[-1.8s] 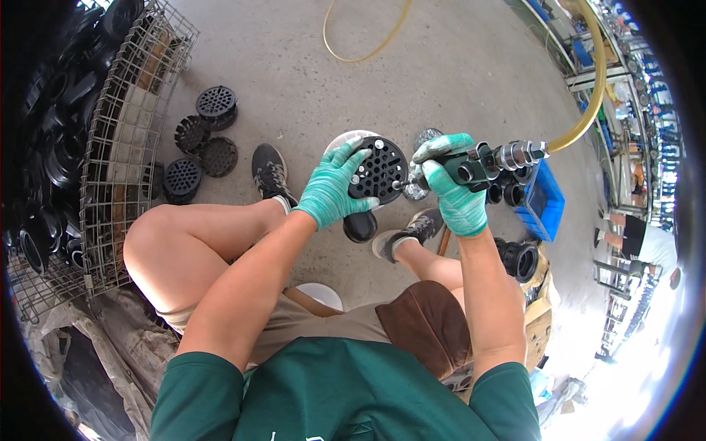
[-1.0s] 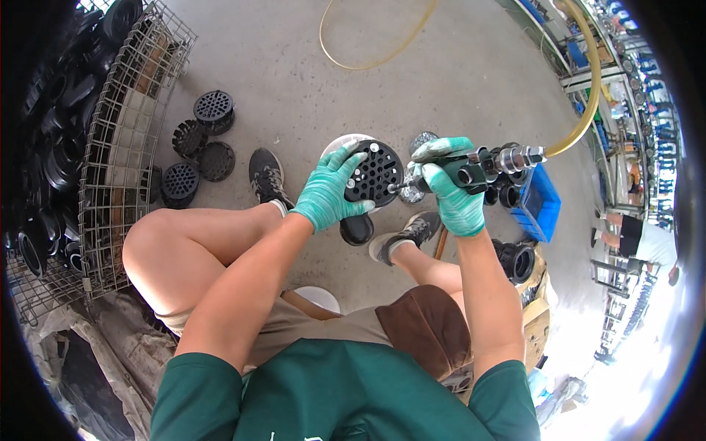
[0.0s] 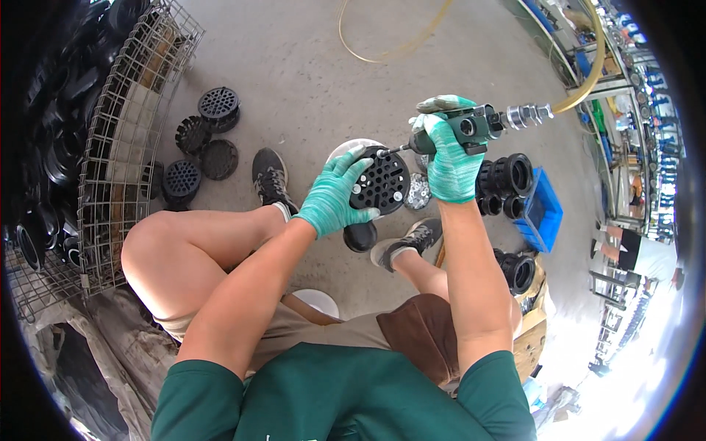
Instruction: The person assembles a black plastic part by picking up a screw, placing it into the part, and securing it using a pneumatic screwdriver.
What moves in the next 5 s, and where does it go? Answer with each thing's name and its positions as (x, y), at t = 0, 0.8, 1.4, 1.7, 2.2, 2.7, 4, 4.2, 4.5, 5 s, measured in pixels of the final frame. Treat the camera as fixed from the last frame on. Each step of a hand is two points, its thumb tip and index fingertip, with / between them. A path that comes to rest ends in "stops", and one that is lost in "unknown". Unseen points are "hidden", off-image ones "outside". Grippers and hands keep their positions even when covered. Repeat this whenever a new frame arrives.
pneumatic screwdriver: (461, 128) (439, 119) (445, 171) (426, 174) (414, 170) (416, 170) (489, 174) (506, 190) (502, 195) (497, 200)
right hand: (432, 120)/(439, 99) (407, 116)/(415, 101) (402, 165)/(415, 140) (379, 168)/(389, 146) (370, 168)/(377, 152) (371, 168)/(379, 151) (448, 161)/(461, 135) (469, 176)/(482, 152) (469, 180)/(483, 157) (465, 187)/(483, 165)

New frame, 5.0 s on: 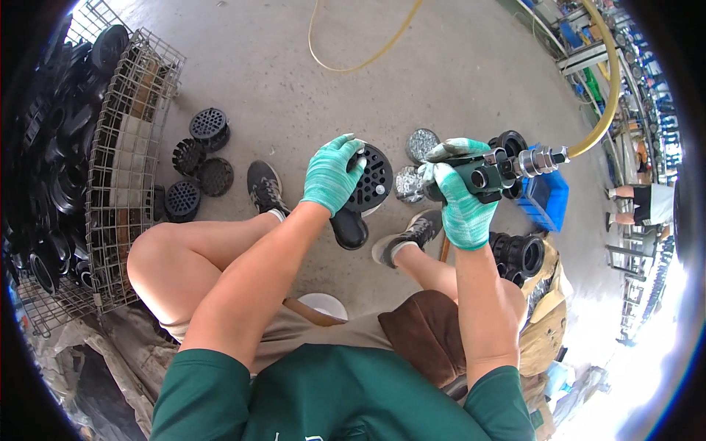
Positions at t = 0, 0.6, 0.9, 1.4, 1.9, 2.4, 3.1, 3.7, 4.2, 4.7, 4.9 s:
pneumatic screwdriver: (475, 178) (479, 179) (480, 179) (467, 123) (421, 110) (400, 105) (416, 96) (454, 169) (442, 170) stops
right hand: (439, 169)/(455, 143) (442, 170)/(457, 144) (443, 169)/(459, 144) (430, 114)/(446, 90) (395, 104)/(403, 84) (370, 109)/(375, 92) (390, 99)/(394, 75) (416, 162)/(431, 136) (406, 166)/(415, 145) stops

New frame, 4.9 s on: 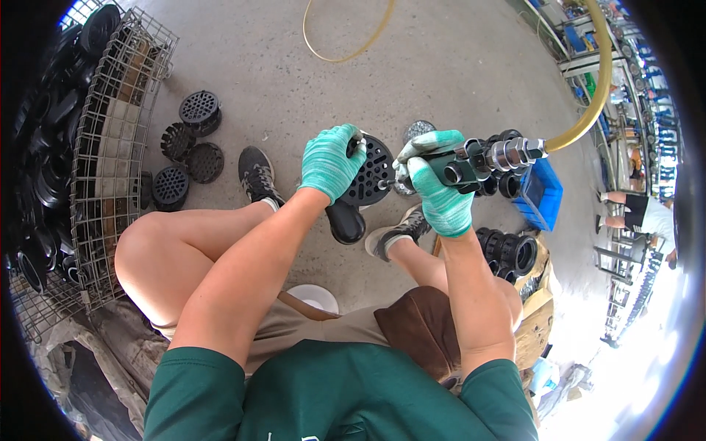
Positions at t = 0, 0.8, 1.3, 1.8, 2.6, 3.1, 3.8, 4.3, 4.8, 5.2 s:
pneumatic screwdriver: (453, 169) (434, 155) (431, 154) (496, 112) (365, 187) stops
black pump housing with screwed-on strainer: (363, 179) (371, 187) (379, 189) (387, 182) (402, 168) (391, 187) (618, 317) (527, 249) (502, 210) (496, 196)
left hand: (360, 146)/(355, 136) (372, 184)/(376, 166) (376, 180)/(377, 153) (371, 184)/(372, 175) (364, 208)/(376, 150) (352, 184)/(356, 120) (503, 279)/(535, 125) (227, 65)/(233, 18) (123, 119)/(124, 99) (134, 194)/(129, 176)
right hand: (411, 164)/(421, 142) (401, 160)/(405, 134) (400, 159)/(402, 137) (468, 112)/(475, 93) (361, 184)/(373, 184) (390, 166)/(381, 168) (536, 279)/(537, 235) (495, 242)/(498, 236) (478, 203)/(481, 205) (475, 205)/(481, 200)

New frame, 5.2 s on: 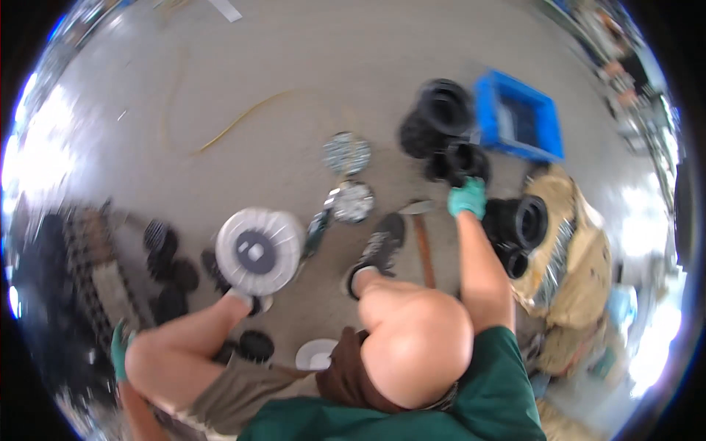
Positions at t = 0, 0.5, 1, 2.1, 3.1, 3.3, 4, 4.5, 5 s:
black pump housing with spout: hidden hidden hidden (86, 326) (55, 346) (62, 354) (244, 339) (294, 279) (289, 231)
black perforated strainer cover: hidden hidden hidden hidden hidden hidden (98, 369) (99, 356) (103, 354)
left hand: (138, 326)/(131, 312) (212, 361)/(206, 352) (219, 372)/(214, 365) (91, 335)/(73, 336) unknown
right hand: (460, 187)/(466, 176) (401, 254)/(407, 239) (341, 268)/(346, 254) (339, 259)/(348, 253) (503, 337)/(524, 251) (163, 418)/(119, 319) (286, 374)/(283, 314) (309, 291)/(301, 269) (309, 244)/(309, 244)

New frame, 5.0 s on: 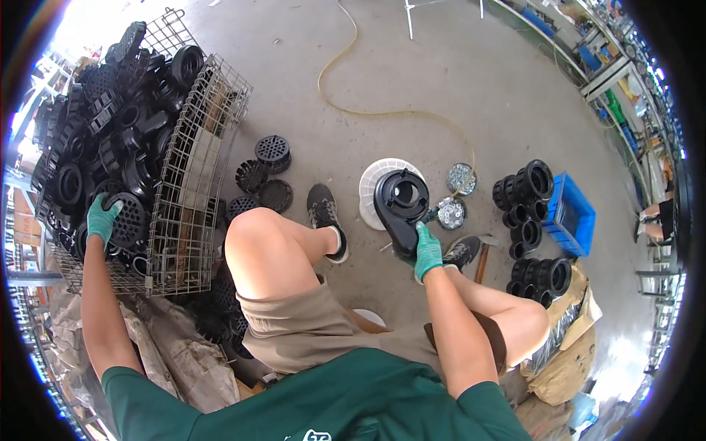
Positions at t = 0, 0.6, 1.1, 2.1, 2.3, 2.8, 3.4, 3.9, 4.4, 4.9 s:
black pump housing with spout: (402, 205) (388, 201) (397, 206) (391, 214) stops
black perforated strainer cover: (125, 219) (98, 200) (362, 186) (400, 195) stops
left hand: (118, 205)/(108, 196) (66, 187)/(82, 182) (332, 151)/(338, 154) (396, 227)/(379, 188) (382, 230)/(371, 189) (369, 183)/(378, 185) (372, 180)/(379, 183) (395, 198)/(379, 181) (196, 163)/(170, 137) (129, 225)/(115, 212)
right hand: (416, 221)/(409, 223) (391, 227)/(401, 224) (431, 209)/(431, 201) (414, 181)/(416, 173) (413, 185)/(417, 176) (416, 187)/(418, 177) (416, 191)/(416, 178) (416, 188)/(418, 177) (491, 190)/(485, 172) (508, 196)/(505, 184)

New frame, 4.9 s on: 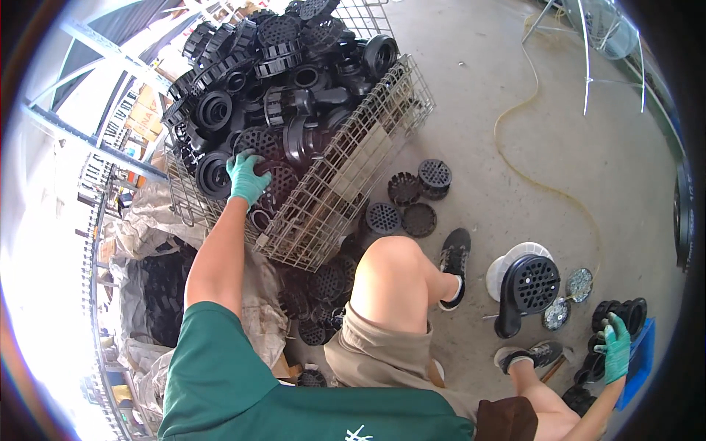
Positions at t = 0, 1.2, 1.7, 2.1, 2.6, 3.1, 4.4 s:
bunch of black perforated covers: (266, 163) (260, 165) (338, 217) (415, 225) (414, 219) stops
left hand: (267, 173)/(258, 154) (250, 168)/(236, 137) (321, 216)/(313, 181) (403, 221)/(395, 204) (396, 229)/(400, 210) (284, 105)/(264, 107) (376, 241)/(373, 230)
right hand: (609, 326)/(612, 313) (603, 333)/(604, 322) (607, 336)/(608, 327) (601, 354)/(602, 345) (600, 345)/(601, 337) (599, 345)/(600, 335) (595, 356)/(597, 348)

